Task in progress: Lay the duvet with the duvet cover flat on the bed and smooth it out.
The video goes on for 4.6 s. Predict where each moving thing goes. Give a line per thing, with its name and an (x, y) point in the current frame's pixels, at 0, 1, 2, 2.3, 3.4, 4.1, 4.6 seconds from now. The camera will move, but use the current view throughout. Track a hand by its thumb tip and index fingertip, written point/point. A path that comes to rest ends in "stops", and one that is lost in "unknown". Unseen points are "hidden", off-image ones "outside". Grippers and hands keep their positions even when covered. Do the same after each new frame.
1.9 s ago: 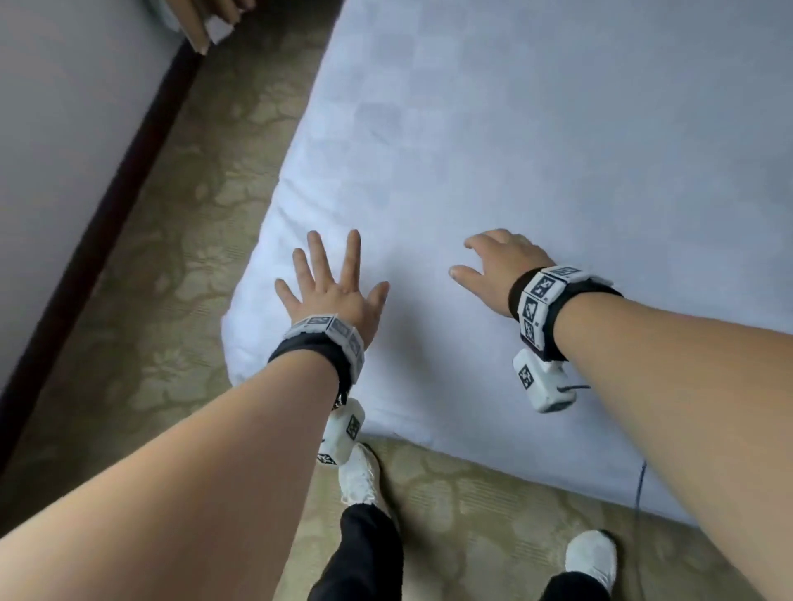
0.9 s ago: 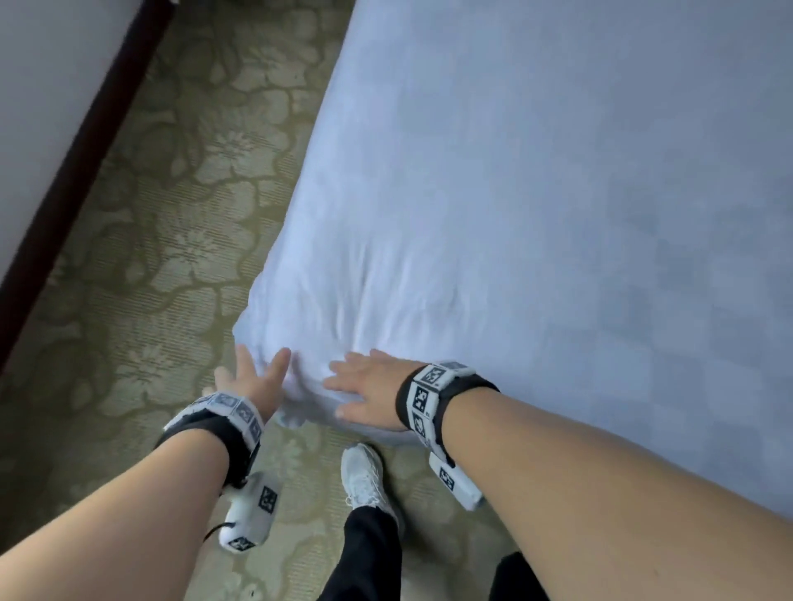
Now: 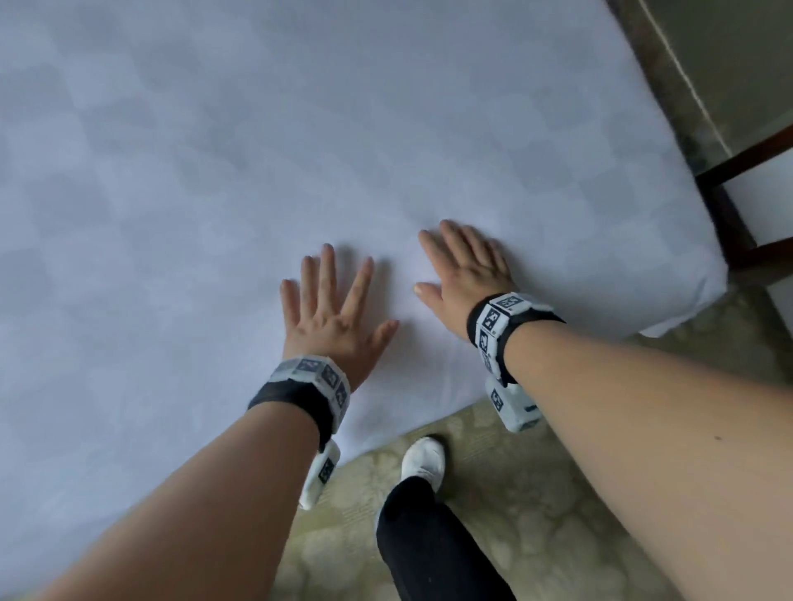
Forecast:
white duvet in checkered cover: (310, 198) (446, 143) (609, 163) (614, 129) outside outside outside
left hand: (394, 320)/(367, 261) (539, 248)/(491, 206) (721, 260)/(669, 239) (720, 247)/(675, 224) unknown
right hand: (420, 286)/(427, 232) (585, 216)/(582, 176) (726, 205)/(721, 211) (686, 213)/(663, 166) outside outside outside

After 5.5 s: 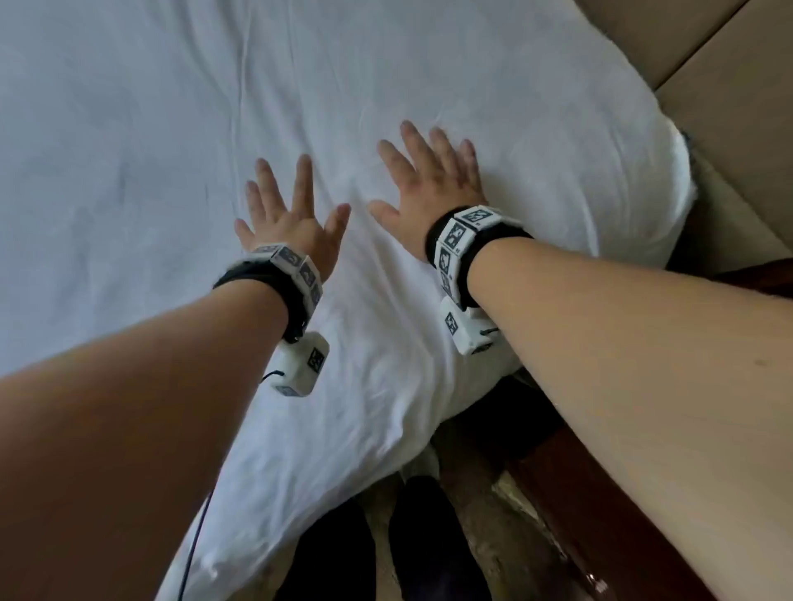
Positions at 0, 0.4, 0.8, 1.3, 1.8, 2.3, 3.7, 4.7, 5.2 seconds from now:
white duvet in checkered cover: (248, 174) (293, 173) (292, 68) (404, 101) (368, 73) (288, 25) outside (48, 353) (16, 383)
left hand: (344, 206)/(303, 160) (454, 265)/(458, 211) (449, 44)/outside (633, 204)/(639, 161) (625, 156)/(611, 130) (774, 89)/(656, 216) (110, 456)/(102, 448) (163, 499)/(176, 523) (166, 570)/(174, 586)
right hand: (380, 206)/(390, 152) (564, 272)/(600, 250) (474, 69)/(508, 30) (669, 219)/(677, 234) (654, 201)/(658, 222) (729, 230)/(725, 245) (344, 410)/(380, 394) (425, 349)/(430, 308) (377, 432)/(382, 395)

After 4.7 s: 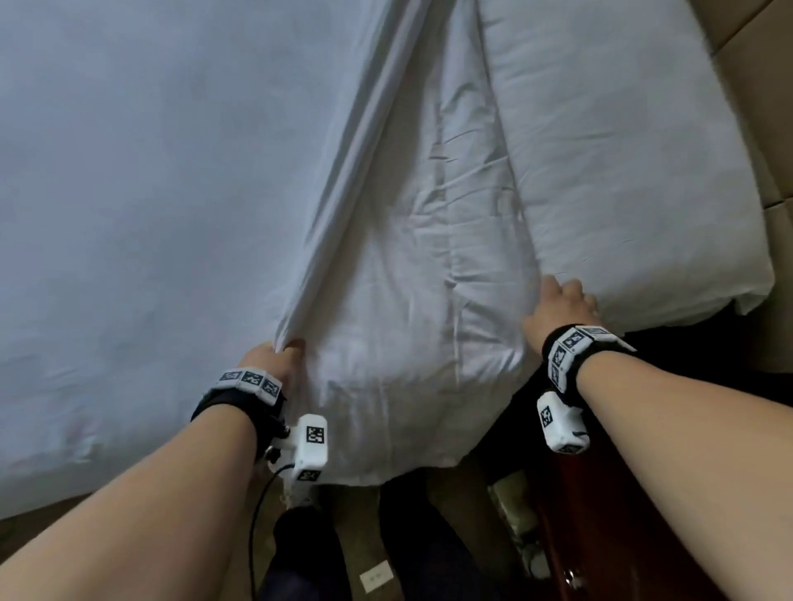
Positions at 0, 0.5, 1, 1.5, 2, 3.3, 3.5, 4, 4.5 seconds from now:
white duvet in checkered cover: (223, 211) (179, 222) (116, 135) (116, 135) (116, 135) (116, 135) (116, 135) (116, 135) outside
left hand: (296, 341)/(292, 365) (273, 394)/(266, 412) outside unknown
right hand: (534, 315)/(548, 288) (473, 361)/(479, 340) outside unknown

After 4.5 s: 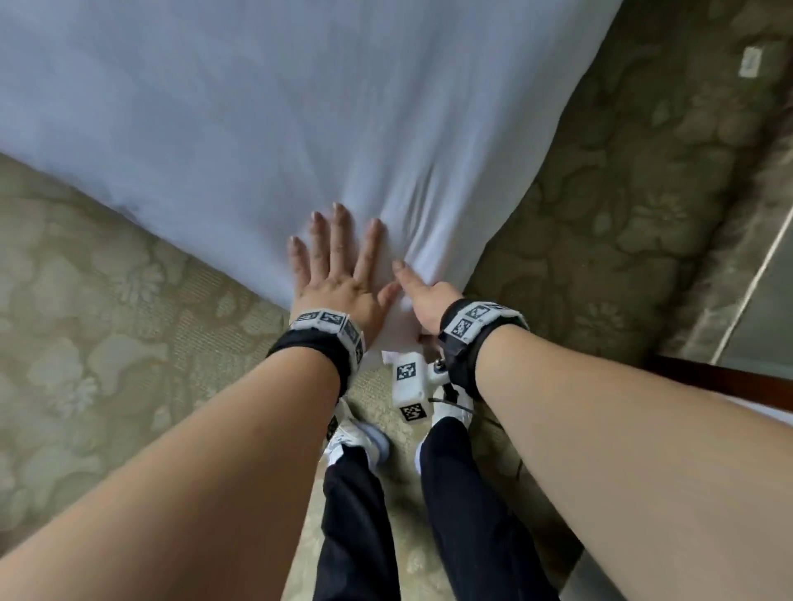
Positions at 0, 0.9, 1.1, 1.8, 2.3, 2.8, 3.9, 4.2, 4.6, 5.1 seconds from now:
white duvet in checkered cover: (322, 99) outside stops

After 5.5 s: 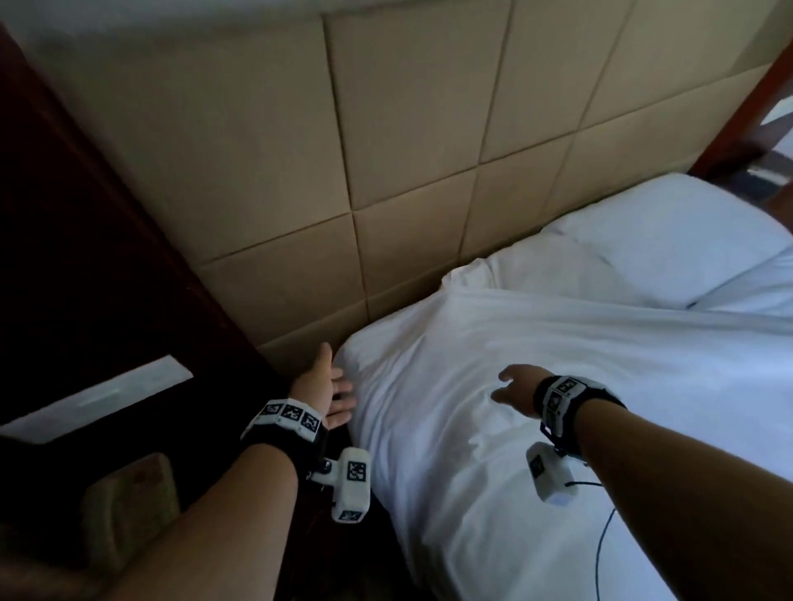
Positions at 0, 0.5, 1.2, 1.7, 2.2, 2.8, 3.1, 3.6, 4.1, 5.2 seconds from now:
white duvet in checkered cover: (595, 397) (541, 456) (685, 471) outside (710, 494) (787, 566) outside (749, 576) outside (679, 531)
left hand: (327, 343)/(348, 369) (349, 334)/(355, 346) (445, 402)/(442, 353) (476, 522)/(470, 510) outside outside outside (551, 477)/(523, 468) (560, 472)/(528, 465) (587, 577)/(575, 522)
right hand: (493, 390)/(506, 375) (435, 315)/(472, 284) (502, 414)/(509, 401) (556, 530)/(551, 517) outside/(588, 587) outside outside (702, 562)/(707, 592) outside (626, 580)/(645, 544)

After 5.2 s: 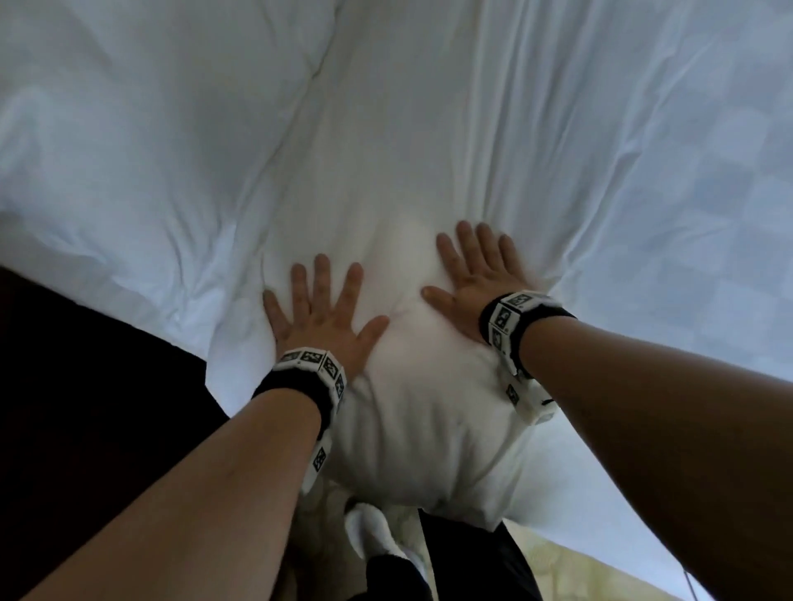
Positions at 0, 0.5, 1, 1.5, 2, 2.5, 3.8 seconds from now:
white duvet in checkered cover: (520, 198) (528, 308) (516, 326) (525, 311) (518, 345) (539, 340) (764, 379)
left hand: (386, 316)/(355, 266) (281, 518)/(264, 465) (338, 337)/(306, 296) (258, 329)/(225, 311) (261, 338)/(237, 356) (247, 363)/(231, 344) (668, 515)/(647, 470)
right hand: (428, 289)/(443, 235) (400, 593)/(403, 540) (459, 398)/(483, 344) (458, 386)/(471, 335) (515, 393)/(559, 394) (537, 404)/(563, 404) (700, 544)/(685, 493)

